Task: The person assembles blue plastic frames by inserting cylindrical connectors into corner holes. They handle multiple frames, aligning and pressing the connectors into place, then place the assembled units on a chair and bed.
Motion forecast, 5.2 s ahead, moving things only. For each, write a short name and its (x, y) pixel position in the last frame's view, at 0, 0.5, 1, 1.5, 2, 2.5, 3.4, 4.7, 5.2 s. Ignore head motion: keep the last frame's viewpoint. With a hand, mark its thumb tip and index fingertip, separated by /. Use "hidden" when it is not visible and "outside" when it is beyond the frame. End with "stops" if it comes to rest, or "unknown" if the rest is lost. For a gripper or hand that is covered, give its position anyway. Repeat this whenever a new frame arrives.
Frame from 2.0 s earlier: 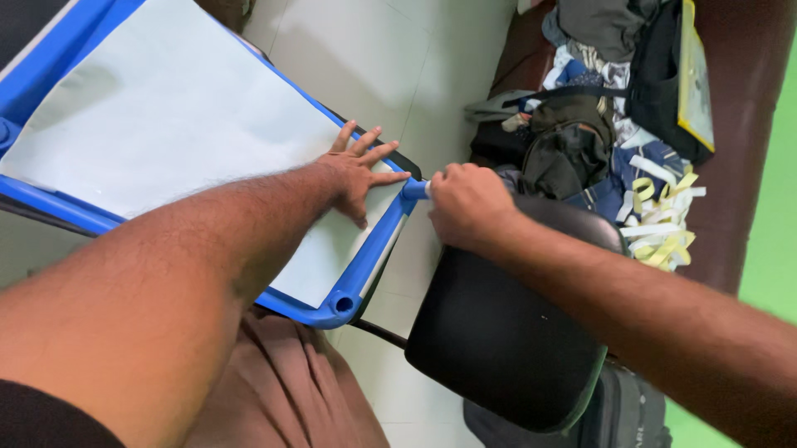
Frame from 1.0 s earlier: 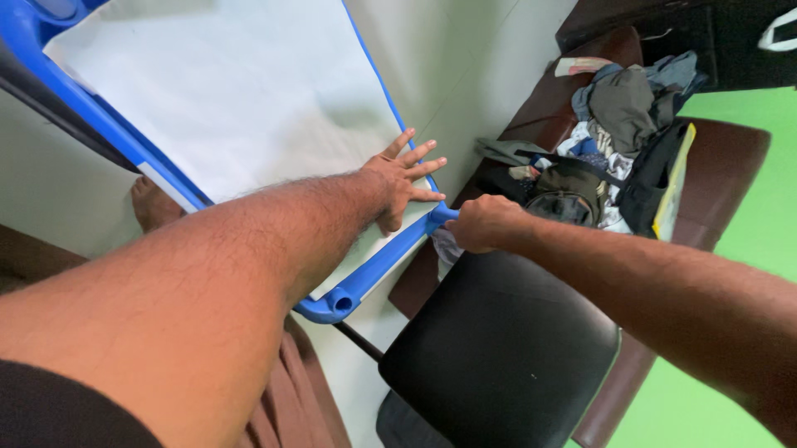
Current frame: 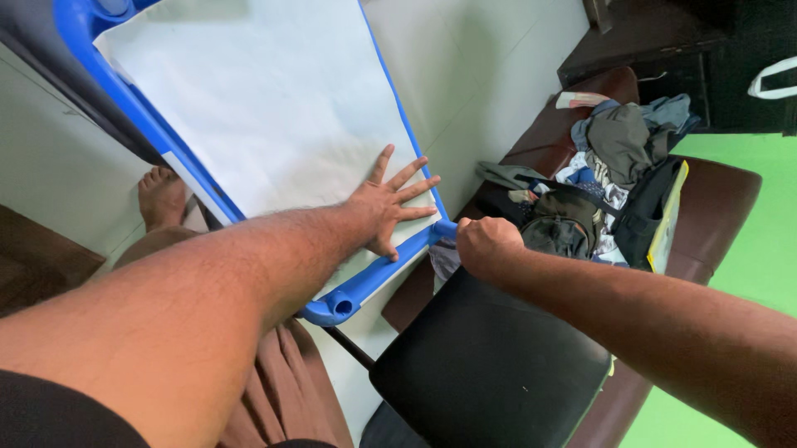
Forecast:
blue plastic frame with white liner: (268, 137) (293, 117) (284, 124) (282, 136) (280, 138) (286, 133) (320, 112) (319, 97) (306, 100)
blue cylindrical connector with white band: (463, 234) (463, 232) (459, 239) (464, 235) (464, 232) (469, 229) (471, 225) (478, 229) (477, 227)
left hand: (391, 262)/(431, 211) (412, 234)/(438, 204) (415, 237)/(451, 216) (414, 241)/(439, 212) (420, 237)/(443, 213) (422, 233)/(440, 202) (425, 227)/(441, 194) (418, 216)/(438, 187) (414, 215)/(432, 185)
right hand: (471, 246)/(479, 234) (454, 245)/(479, 246) (450, 250)/(469, 249) (460, 245)/(479, 243) (471, 247)/(483, 246) (473, 240)/(483, 230) (450, 233)/(482, 239) (477, 243)/(481, 250) (455, 242)/(474, 243)

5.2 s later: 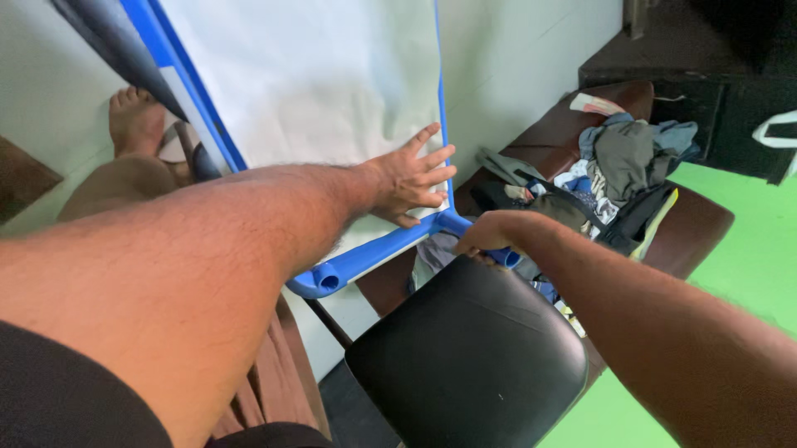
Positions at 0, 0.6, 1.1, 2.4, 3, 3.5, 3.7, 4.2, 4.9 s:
blue plastic frame with white liner: (311, 100) (309, 100) (322, 88) (205, 334) (205, 334) (205, 334) (205, 334) (163, 308) (183, 278)
blue cylindrical connector with white band: (479, 239) (486, 232) (474, 236) (95, 383) stops
left hand: (414, 224)/(433, 195) (416, 224)/(436, 192) (411, 222)/(429, 192) (175, 406)/(134, 370) outside outside outside outside/(9, 282) (31, 272)/(37, 267)
right hand: (454, 255)/(474, 256) (492, 247)/(501, 241) (477, 258)/(486, 256) (356, 276)/(358, 255) (357, 353)/(351, 343) (129, 372)/(153, 339) outside outside outside

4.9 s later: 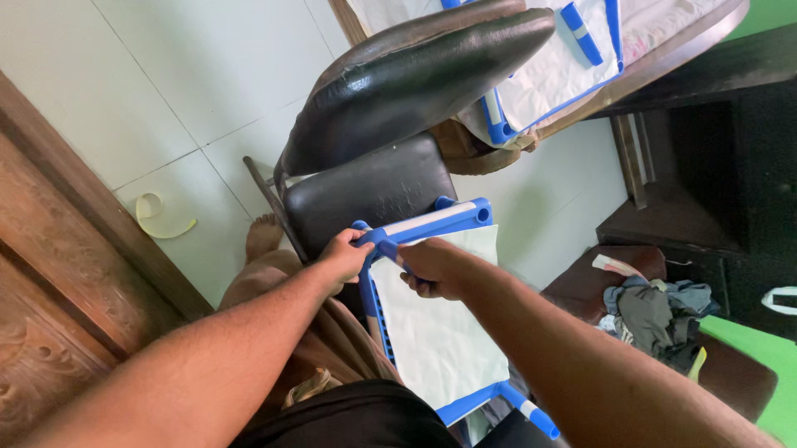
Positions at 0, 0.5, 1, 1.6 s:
blue plastic frame with white liner: (438, 317) (446, 300) (440, 305) (443, 298)
blue cylindrical connector with white band: (405, 263) (411, 239) (410, 240) (428, 244)
left hand: (373, 245)/(368, 240) (380, 205)/(392, 230) (379, 207)/(383, 221) (376, 201)/(380, 210)
right hand: (398, 249)/(398, 265) (411, 261)/(417, 252) (411, 255)/(428, 250) (399, 229)/(419, 247)

